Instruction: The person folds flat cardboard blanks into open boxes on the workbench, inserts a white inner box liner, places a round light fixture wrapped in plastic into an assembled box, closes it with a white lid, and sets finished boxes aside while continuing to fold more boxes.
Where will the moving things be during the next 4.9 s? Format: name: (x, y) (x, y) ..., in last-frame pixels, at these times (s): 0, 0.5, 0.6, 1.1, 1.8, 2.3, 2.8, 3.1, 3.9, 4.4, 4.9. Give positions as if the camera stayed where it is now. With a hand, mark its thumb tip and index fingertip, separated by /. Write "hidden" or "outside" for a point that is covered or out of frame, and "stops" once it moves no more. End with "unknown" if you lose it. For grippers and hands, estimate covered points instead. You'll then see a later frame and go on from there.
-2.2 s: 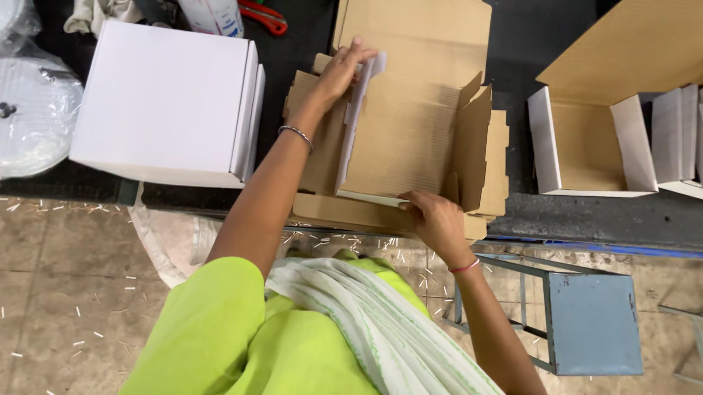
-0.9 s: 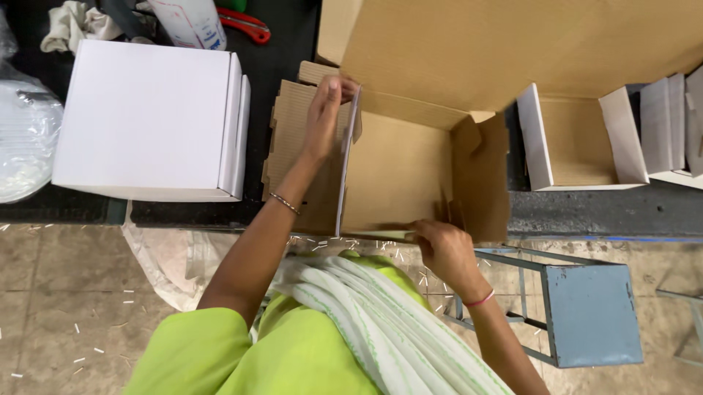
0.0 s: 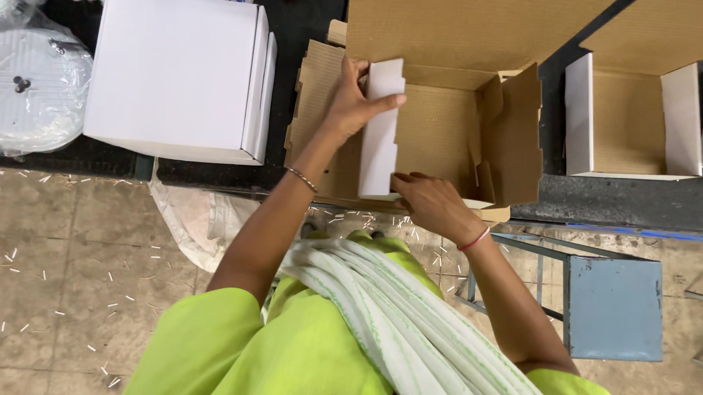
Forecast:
white and brown cardboard box: (442, 126) (436, 130) (440, 125) (476, 94) (456, 114) (455, 120) (444, 100) (437, 87) (397, 71) (390, 58) (406, 76)
left hand: (403, 100)/(365, 61) (376, 96)/(362, 60) (376, 95)/(362, 61) (450, 182)/(451, 142) (387, 103)/(393, 96) (383, 159)/(391, 159) (449, 205)/(417, 179) (436, 176)/(413, 177) (395, 154)/(384, 130) (399, 128)/(379, 127) (222, 49)/(159, 4)
right hand: (402, 200)/(395, 184) (401, 206)/(412, 194) (384, 200)/(400, 178) (463, 172)/(466, 160) (415, 197)/(415, 182) (523, 170)/(515, 160) (515, 164)/(496, 149) (507, 152)/(489, 143) (427, 152)/(417, 118) (402, 142)/(421, 116) (439, 103)/(429, 91)

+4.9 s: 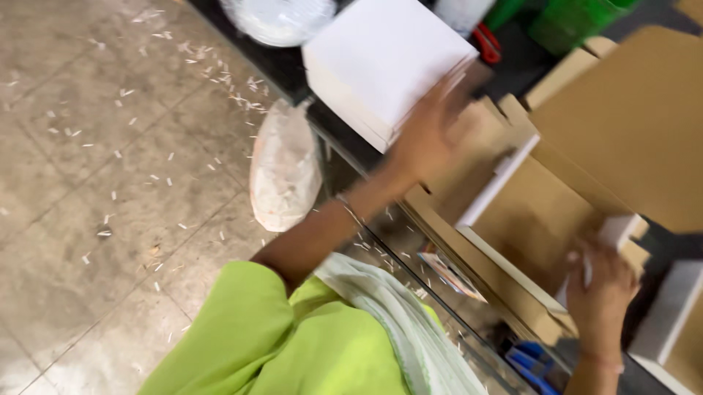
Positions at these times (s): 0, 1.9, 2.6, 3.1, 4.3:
white and brown cardboard box: (547, 214) (535, 222) (525, 212) (523, 206) (524, 219)
round white light fixture wrapped in plastic: (277, 16) (313, 22) (515, 221) (518, 217) hidden
left hand: (471, 126)/(464, 81) (304, 24)/outside (557, 194)/(572, 188) unknown
right hand: (577, 260)/(575, 246) (497, 234)/(498, 229) (600, 325)/(600, 318) outside (521, 310)/(567, 273)

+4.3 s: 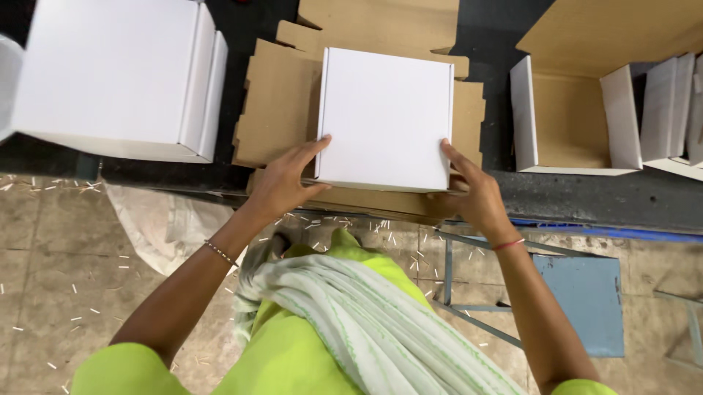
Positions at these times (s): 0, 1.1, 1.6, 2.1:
white and brown cardboard box: (386, 121) (412, 18) stops
left hand: (331, 190)/(329, 136) outside unknown
right hand: (432, 199)/(442, 142) outside outside outside

